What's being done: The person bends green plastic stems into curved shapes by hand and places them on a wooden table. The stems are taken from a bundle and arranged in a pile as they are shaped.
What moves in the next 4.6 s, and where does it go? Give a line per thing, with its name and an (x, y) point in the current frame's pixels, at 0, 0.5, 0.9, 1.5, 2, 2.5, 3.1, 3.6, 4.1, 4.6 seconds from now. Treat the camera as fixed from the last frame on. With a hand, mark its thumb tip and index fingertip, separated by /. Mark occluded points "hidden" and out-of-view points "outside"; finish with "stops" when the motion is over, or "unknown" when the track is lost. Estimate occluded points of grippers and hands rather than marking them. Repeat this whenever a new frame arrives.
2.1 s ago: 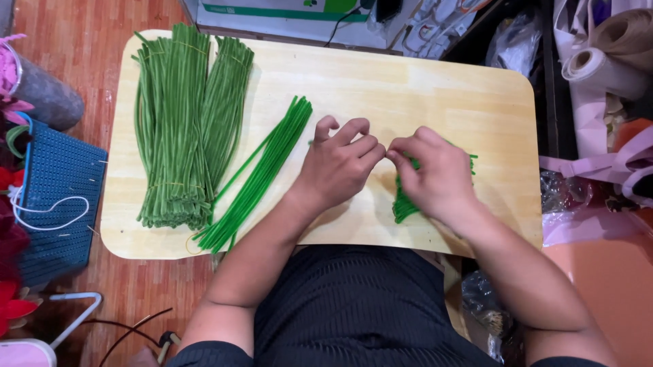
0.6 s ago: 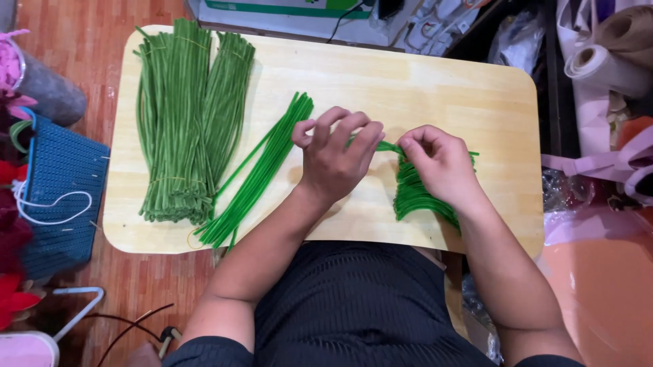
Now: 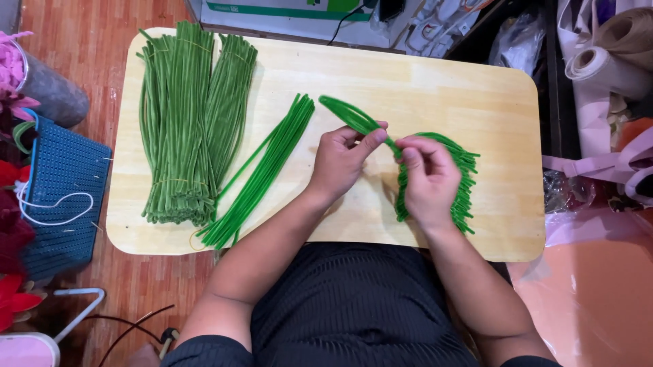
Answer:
green pipe-cleaner leaf: (361, 121) (377, 129) (365, 129) (389, 142) (383, 149) (437, 128) (424, 122) (426, 128) (424, 140) hidden
left hand: (385, 131)/(385, 125) (396, 155)/(401, 154) (386, 143)/(392, 139) (303, 94)/(304, 74) (390, 145)/(389, 132) (402, 176)/(404, 162) (414, 214)/(415, 194) (412, 226)/(412, 208) (414, 218)/(417, 209) (410, 194)/(392, 193)
right hand: (406, 145)/(406, 142) (381, 156)/(376, 162) (376, 161)/(370, 170) (393, 165)/(387, 170) (399, 173)/(394, 172) (467, 141)/(457, 132) (428, 125)/(429, 105) (435, 130)/(429, 124) (425, 157)/(426, 134) (372, 115)/(368, 100)

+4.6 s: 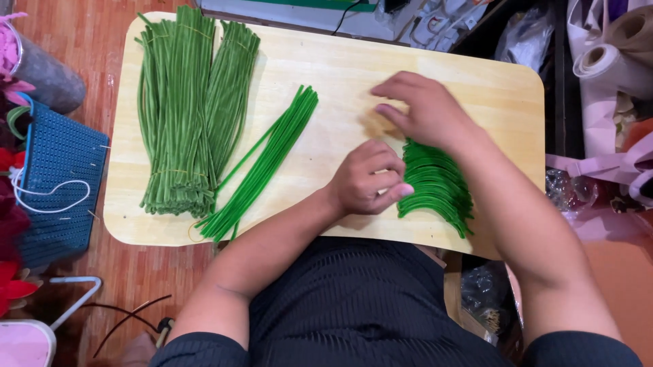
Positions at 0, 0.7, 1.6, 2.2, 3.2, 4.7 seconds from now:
green pipe-cleaner stem: hidden (291, 147) (297, 164) (435, 123) (372, 180) (348, 160)
left hand: (414, 189)/(396, 188) (397, 168)/(375, 176) (374, 121)/(365, 90) (330, 110)/(324, 93) (350, 102)/(368, 113) (314, 90)/(321, 100)
right hand: (376, 108)/(373, 92) (334, 105)/(332, 103) (384, 111)/(384, 100) (537, 93)/(547, 89) (397, 129)/(415, 116) (368, 159)/(353, 146)

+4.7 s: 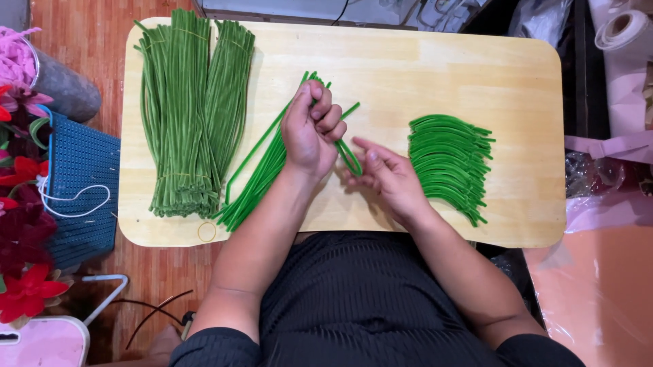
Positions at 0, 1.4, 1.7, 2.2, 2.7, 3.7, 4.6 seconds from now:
green pipe-cleaner stem: (347, 155) (311, 120) (331, 118) (340, 83) (362, 102) (338, 91) (378, 116)
green pipe-cleaner stem: (345, 114) (306, 159) (371, 150) (437, 223) (395, 181) (419, 167) (373, 166)
left hand: (308, 85)/(316, 96) (307, 88)/(314, 88) (312, 87)/(319, 84) (337, 93)/(344, 81) (354, 109)/(362, 99) (343, 98)/(353, 91) (379, 122)/(385, 121)
right hand: (368, 153)/(354, 140) (354, 135)/(352, 130) (431, 145)/(426, 133) (395, 126)/(403, 99) (367, 113)/(372, 108) (514, 174)/(496, 163) (382, 119)/(379, 101)

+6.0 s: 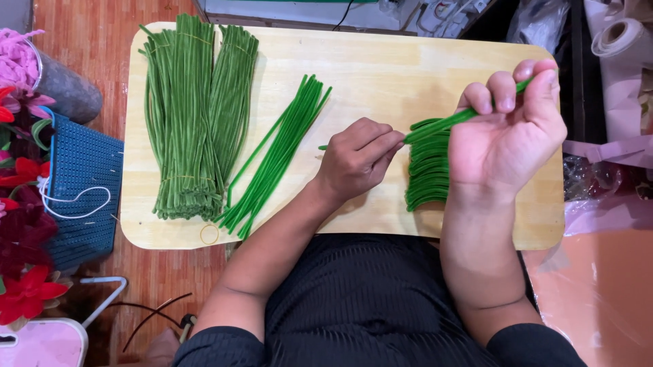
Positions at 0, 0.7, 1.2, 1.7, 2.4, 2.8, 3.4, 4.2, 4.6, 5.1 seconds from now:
green pipe-cleaner stem: (418, 134) (423, 132) (398, 150) (408, 166) (414, 154) (388, 190) (396, 123) (411, 151) (400, 145) (403, 143)
green pipe-cleaner stem: (434, 128) (443, 128) (407, 151) (413, 173) (400, 168) (391, 155) (401, 170) (423, 173) (408, 120) (412, 150)
left hand: (400, 141)/(402, 139) (401, 140)/(401, 141) (407, 151)/(409, 147) (392, 167)/(413, 155) (412, 154)/(408, 154) (406, 153)/(413, 153) (410, 141)/(416, 139) (410, 146)/(411, 146) (397, 138)/(395, 145) (400, 143)/(400, 146)
right hand: (544, 68)/(545, 71) (557, 124)/(646, 118) (419, 164)/(413, 144) (437, 166)/(429, 164) (422, 156)/(416, 149) (418, 154)/(412, 150) (424, 142)/(421, 144) (418, 146)/(417, 146) (415, 141)/(415, 135) (424, 135)/(417, 141)

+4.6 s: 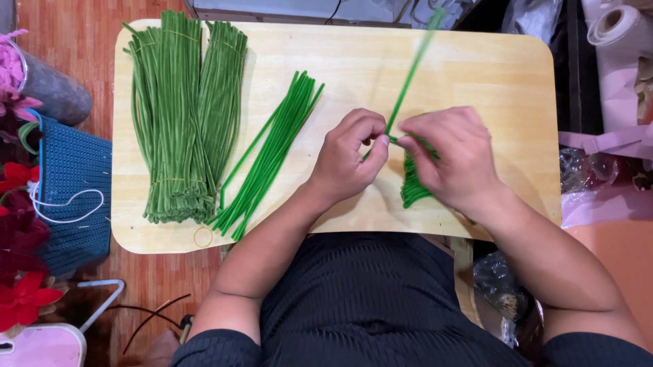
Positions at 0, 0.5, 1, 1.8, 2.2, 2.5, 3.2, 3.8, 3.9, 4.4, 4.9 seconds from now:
green pipe-cleaner stem: (388, 140) (392, 138) (385, 130) (390, 160) (381, 163) (381, 145) (373, 132) (374, 133) (372, 133) (365, 135) (369, 160)
green pipe-cleaner stem: (395, 114) (401, 145) (390, 132) (395, 163) (392, 158) (384, 142) (376, 134) (377, 135) (374, 135) (367, 138) (371, 162)
left hand: (385, 133)/(383, 140) (388, 138)/(389, 141) (379, 127)/(381, 130) (379, 132)/(380, 127) (371, 126)/(374, 125) (367, 121)/(371, 119) (361, 116)/(364, 111) (359, 121)/(360, 113) (358, 122)/(359, 115) (350, 117)/(352, 111) (348, 143)/(354, 140)
right hand: (403, 135)/(403, 129) (412, 129)/(405, 135) (394, 134)/(389, 132) (386, 135)/(384, 134) (392, 141)/(385, 138) (384, 142)/(380, 135) (377, 142)/(369, 138) (380, 141)/(376, 134) (381, 144)/(377, 135) (376, 149)/(373, 141) (380, 170)/(373, 173)

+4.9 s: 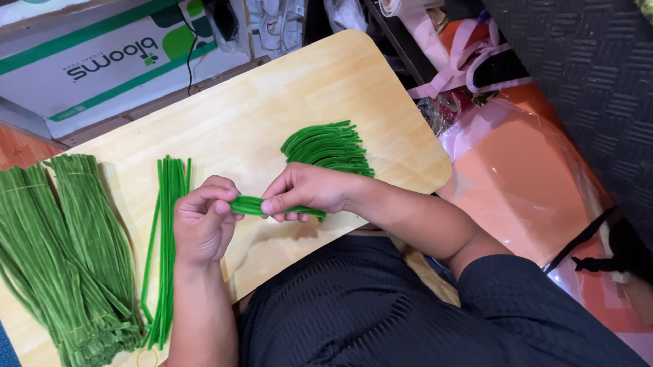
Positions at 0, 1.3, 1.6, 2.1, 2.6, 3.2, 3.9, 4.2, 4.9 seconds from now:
green pipe-cleaner stem: (253, 206) (255, 194) (244, 189) (241, 185) (240, 183) (250, 143) (227, 171) (219, 172) (225, 168)
green pipe-cleaner stem: (256, 206) (252, 186) (247, 189) (244, 185) (244, 183) (253, 143) (230, 170) (222, 171) (228, 167)
left hand: (225, 203)/(232, 195) (229, 182)/(223, 175) (222, 177)/(216, 172) (195, 175)/(194, 171) (188, 174)/(189, 169) (263, 206)/(241, 156) (241, 227)/(253, 154) (231, 228)/(245, 153) (195, 193)/(182, 156)
right hand: (265, 210)/(263, 214) (259, 193)/(254, 187) (254, 197)/(249, 193) (266, 191)/(259, 187) (266, 187)/(267, 193) (278, 158)/(273, 155) (262, 177)/(259, 149) (252, 182)/(250, 163) (260, 169)/(260, 165)

